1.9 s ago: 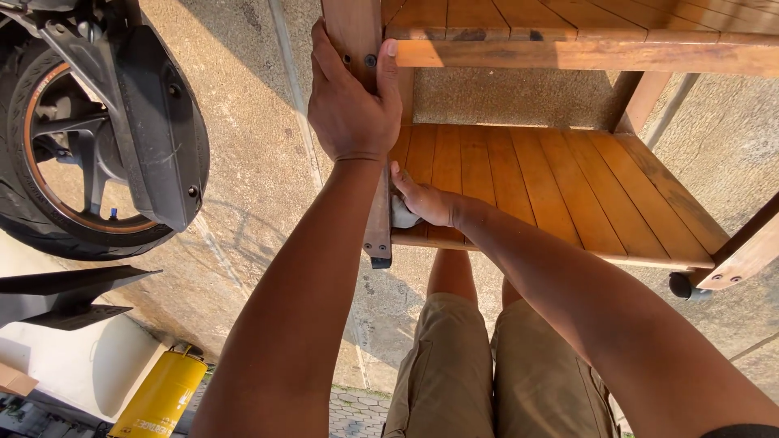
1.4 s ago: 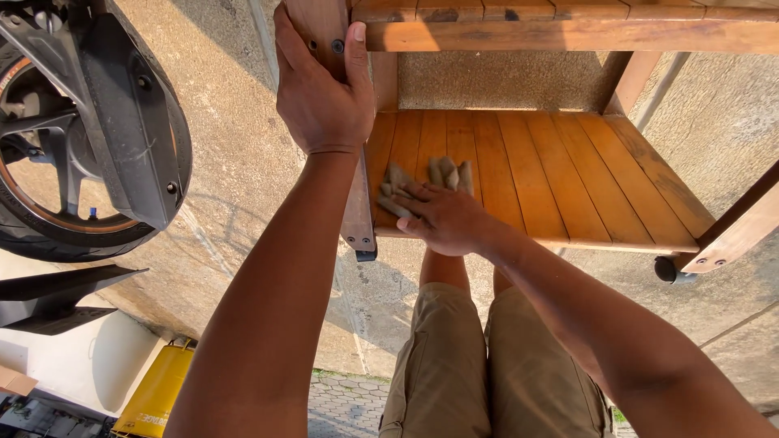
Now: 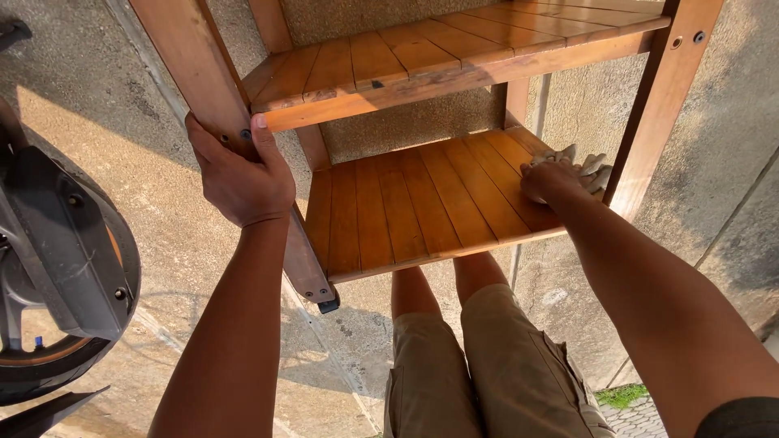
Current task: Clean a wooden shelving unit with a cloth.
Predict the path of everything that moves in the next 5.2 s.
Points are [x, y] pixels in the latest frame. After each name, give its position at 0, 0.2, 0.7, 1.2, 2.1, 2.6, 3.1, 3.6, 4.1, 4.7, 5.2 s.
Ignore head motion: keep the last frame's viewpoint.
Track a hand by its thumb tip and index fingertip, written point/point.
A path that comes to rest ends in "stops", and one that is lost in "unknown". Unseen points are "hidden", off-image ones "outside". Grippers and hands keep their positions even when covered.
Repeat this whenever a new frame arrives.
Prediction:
grey cleaning cloth: [575, 170] [574, 171] [558, 175] [556, 149] [497, 126] [495, 129] [441, 141] [385, 152] [515, 126] [418, 152] [373, 184]
left hand: [260, 113]/[186, 113] [260, 113]/[185, 111] [261, 113]/[189, 105] [263, 124]/[201, 112] [269, 135]/[214, 124] [270, 126]/[209, 122] [271, 131]/[212, 119] [268, 132]/[207, 122] [268, 140]/[212, 127] [270, 127]/[205, 124] [248, 126]/[189, 119]
right hand: [521, 167]/[531, 168] [534, 196]/[537, 188] [531, 193]/[535, 186] [513, 156]/[514, 154] [484, 138]/[487, 135] [502, 148]/[501, 146] [498, 127]/[503, 116] [393, 171]/[383, 166] [512, 133]/[517, 129] [429, 156]/[423, 150] [395, 163]/[371, 175]

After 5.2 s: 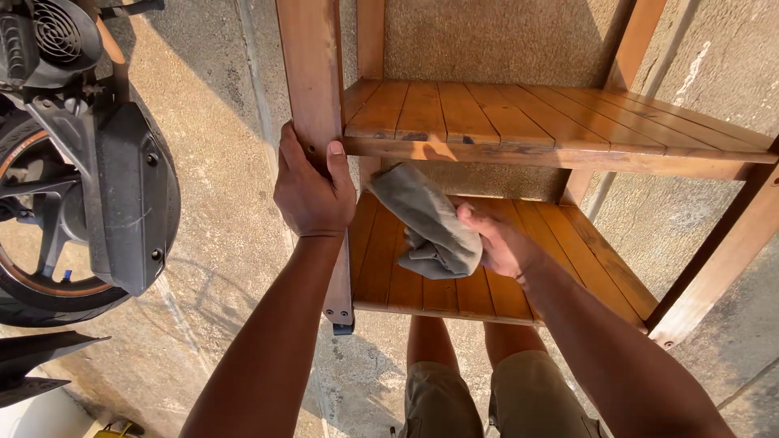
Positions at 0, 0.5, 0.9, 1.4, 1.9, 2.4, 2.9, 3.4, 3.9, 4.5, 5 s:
grey cleaning cloth: [428, 224] [381, 140] [694, 199] [732, 197] [774, 194] outside [686, 314] [586, 357] [277, 258] [276, 158] outside
left hand: [337, 141]/[287, 121] [317, 142]/[286, 123] [321, 140]/[288, 120] [328, 141]/[295, 126] [334, 143]/[307, 130] [335, 141]/[308, 128] [330, 137]/[307, 128] [424, 248]/[431, 241] [277, 277]/[283, 246] [319, 138]/[266, 101] outside
right hand: [457, 212]/[427, 214] [422, 193]/[403, 157] [654, 243]/[673, 222] outside outside outside [671, 338]/[695, 318] [607, 380]/[598, 334] [487, 175]/[525, 94] [487, 151]/[539, 111] [494, 153]/[547, 123]

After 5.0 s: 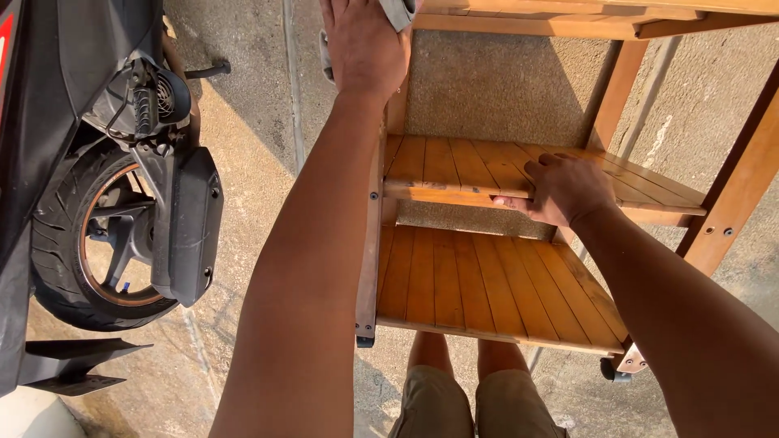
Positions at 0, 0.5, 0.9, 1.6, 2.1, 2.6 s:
grey cleaning cloth: [371, 18] [306, 191] [330, 221] [331, 214] [333, 213] [310, 317]
left hand: [404, 22]/outside [327, 181]/[330, 175] [347, 201]/[339, 202] [347, 194]/[347, 199] [350, 193]/[354, 199] [347, 320]/[305, 301]
right hand: [498, 202]/[538, 181] [497, 198]/[536, 178] [499, 206]/[538, 187] [504, 201]/[534, 168] [490, 314]/[505, 294] [484, 309]/[501, 295]

